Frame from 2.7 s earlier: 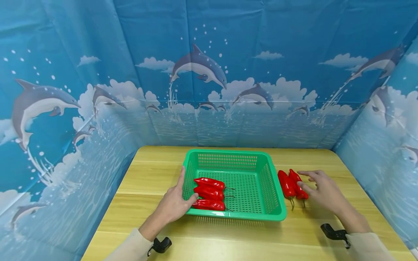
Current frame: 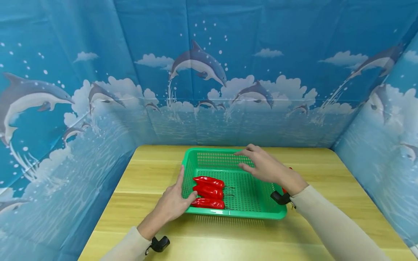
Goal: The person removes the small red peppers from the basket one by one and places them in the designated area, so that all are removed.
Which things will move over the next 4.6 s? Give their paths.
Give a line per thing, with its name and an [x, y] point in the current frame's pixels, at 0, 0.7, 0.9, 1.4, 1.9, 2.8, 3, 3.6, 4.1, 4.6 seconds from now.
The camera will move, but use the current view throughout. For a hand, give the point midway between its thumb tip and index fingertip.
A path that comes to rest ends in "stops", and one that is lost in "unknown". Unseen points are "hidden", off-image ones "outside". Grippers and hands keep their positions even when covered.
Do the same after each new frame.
right hand: [243, 161] [228, 167] [226, 169] [219, 173] [217, 179] stops

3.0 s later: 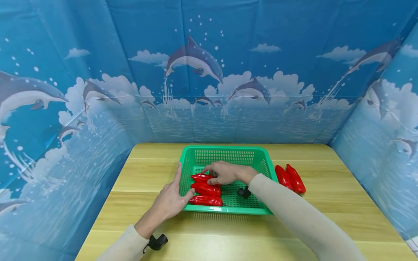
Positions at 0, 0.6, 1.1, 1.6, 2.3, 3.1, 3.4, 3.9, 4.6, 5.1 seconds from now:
small red pepper: [205, 178] [205, 179] [206, 178] [205, 178] [207, 174] [208, 170] [208, 168] [211, 165] [223, 163] [232, 162]
right hand: [210, 179] [211, 180] [210, 180] [211, 177] [212, 172] [213, 169] [214, 166] [217, 164] [230, 162] [238, 160]

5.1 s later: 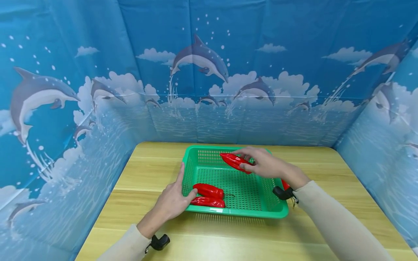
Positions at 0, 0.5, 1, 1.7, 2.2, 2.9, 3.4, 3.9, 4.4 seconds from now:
small red pepper: [236, 162] [242, 161] [247, 160] [254, 160] [260, 159] [267, 159] [270, 159] [274, 160] [279, 158]
right hand: [242, 160] [248, 159] [253, 158] [260, 158] [266, 157] [274, 157] [277, 158] [280, 158] [286, 157]

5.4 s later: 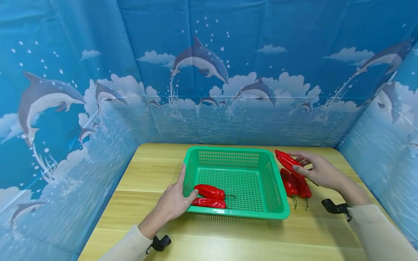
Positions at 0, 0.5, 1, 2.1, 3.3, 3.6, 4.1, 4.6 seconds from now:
small red pepper: [289, 162] [295, 165] [300, 167] [309, 174] [311, 181] stops
right hand: [296, 160] [302, 163] [307, 164] [315, 171] [320, 177] [320, 177] [320, 176] [315, 168]

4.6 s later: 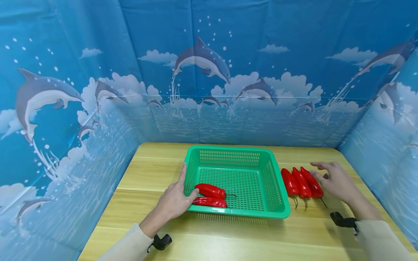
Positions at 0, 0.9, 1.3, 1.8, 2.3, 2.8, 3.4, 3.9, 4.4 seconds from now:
right hand: [316, 169] [281, 154] [263, 149] [244, 151] [228, 159] [215, 173] [211, 187] stops

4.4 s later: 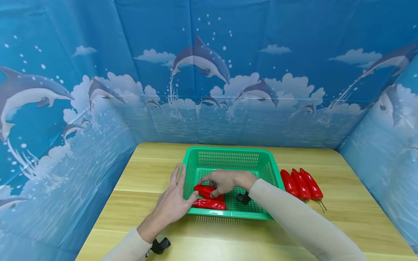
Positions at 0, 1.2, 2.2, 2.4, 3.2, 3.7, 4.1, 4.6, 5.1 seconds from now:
small red pepper: [209, 192] [212, 191] [218, 185] [220, 183] [225, 178] [229, 174] [233, 171] [240, 167] [250, 165]
right hand: [211, 192] [214, 192] [221, 184] [222, 183] [227, 176] [232, 172] [236, 168] [243, 164] [253, 162]

